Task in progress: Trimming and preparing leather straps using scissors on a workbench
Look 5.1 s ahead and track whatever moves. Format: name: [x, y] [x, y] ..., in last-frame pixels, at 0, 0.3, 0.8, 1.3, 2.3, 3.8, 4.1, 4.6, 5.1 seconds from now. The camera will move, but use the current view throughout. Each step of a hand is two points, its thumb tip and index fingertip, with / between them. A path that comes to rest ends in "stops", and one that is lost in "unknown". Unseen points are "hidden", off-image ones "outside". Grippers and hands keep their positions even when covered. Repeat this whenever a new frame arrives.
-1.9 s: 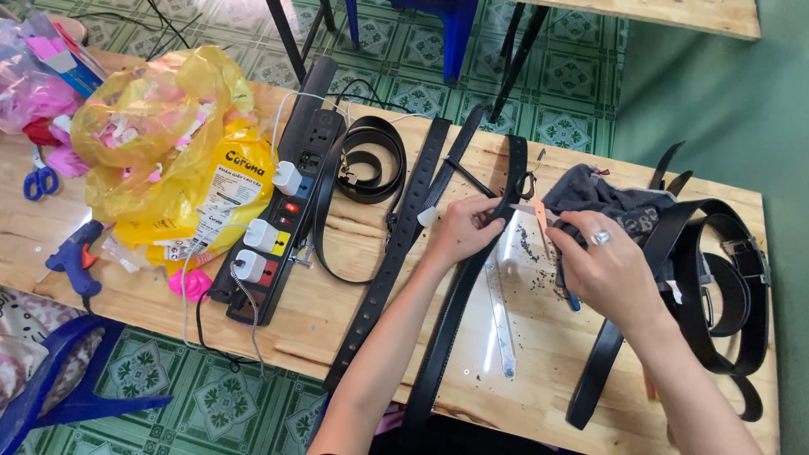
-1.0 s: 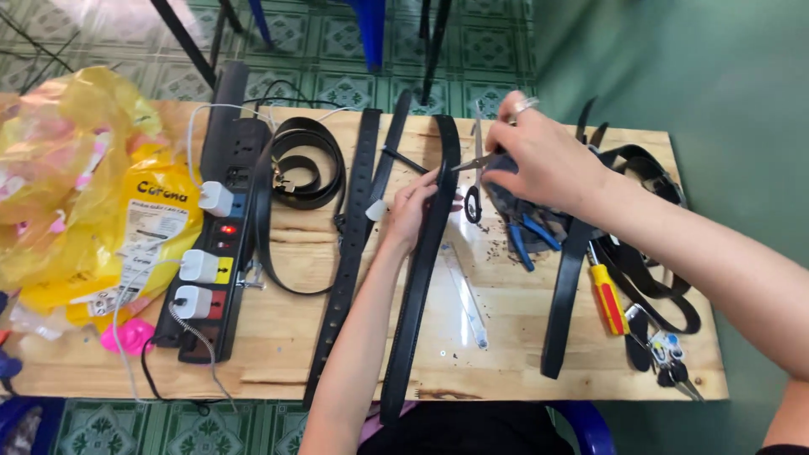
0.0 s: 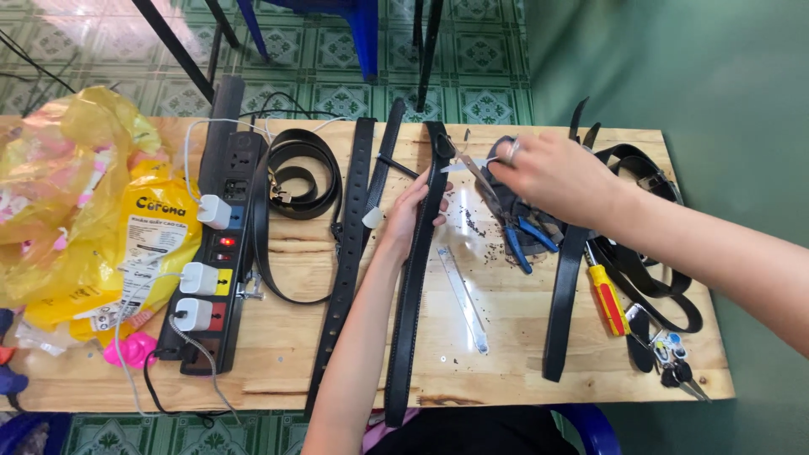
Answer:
right hand: [510, 174]/[500, 167] [502, 161]/[491, 157] [515, 167]/[503, 155] [504, 181]/[498, 166] [514, 182]/[500, 138] [514, 151]/[508, 134] [506, 193]/[496, 156] [505, 169]/[506, 170] [492, 184]/[481, 158]

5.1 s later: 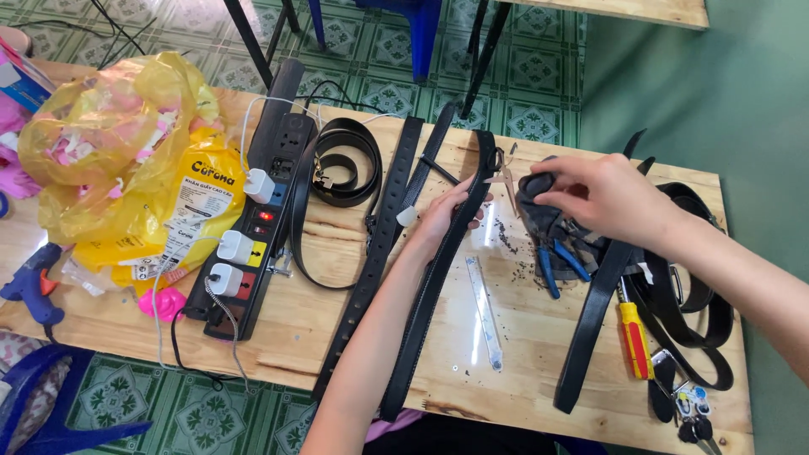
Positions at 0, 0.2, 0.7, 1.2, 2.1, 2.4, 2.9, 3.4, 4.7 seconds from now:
black-handled metal scissors: [507, 177] [511, 180] [521, 180] [512, 185] [517, 184] [524, 184] [526, 188] [524, 188] [602, 201]
right hand: [539, 201]/[533, 173] [536, 192]/[547, 177] [559, 162]/[546, 162] [560, 193]/[550, 165] [538, 199]/[543, 184] [557, 155]/[546, 158] [567, 187]/[575, 198] [568, 213]/[569, 193] [656, 212]/[643, 241]

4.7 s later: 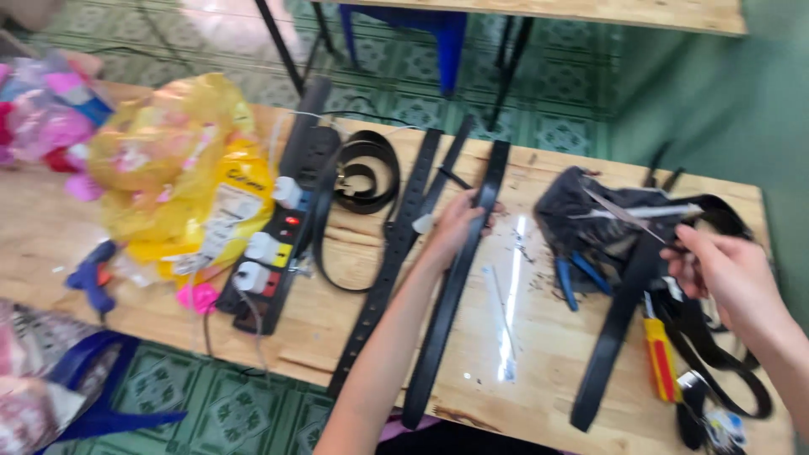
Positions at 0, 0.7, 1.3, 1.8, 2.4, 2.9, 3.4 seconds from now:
black-handled metal scissors: [622, 214] [605, 226] stops
long black leather strap: [459, 276] [463, 275] [458, 280] [464, 274] [466, 278] [478, 286] [470, 291]
left hand: [484, 211]/[488, 193] [485, 209]/[496, 193] [484, 216]/[486, 192] [482, 234]/[497, 217] [492, 230]/[509, 212] [511, 264]/[531, 247] [508, 262]/[524, 248]
right hand: [679, 227]/[666, 256] [630, 281]/[594, 287] [594, 272]/[654, 235] [557, 270]/[583, 273] [575, 280]/[587, 266] [557, 287]/[569, 261] [552, 277]/[567, 253]

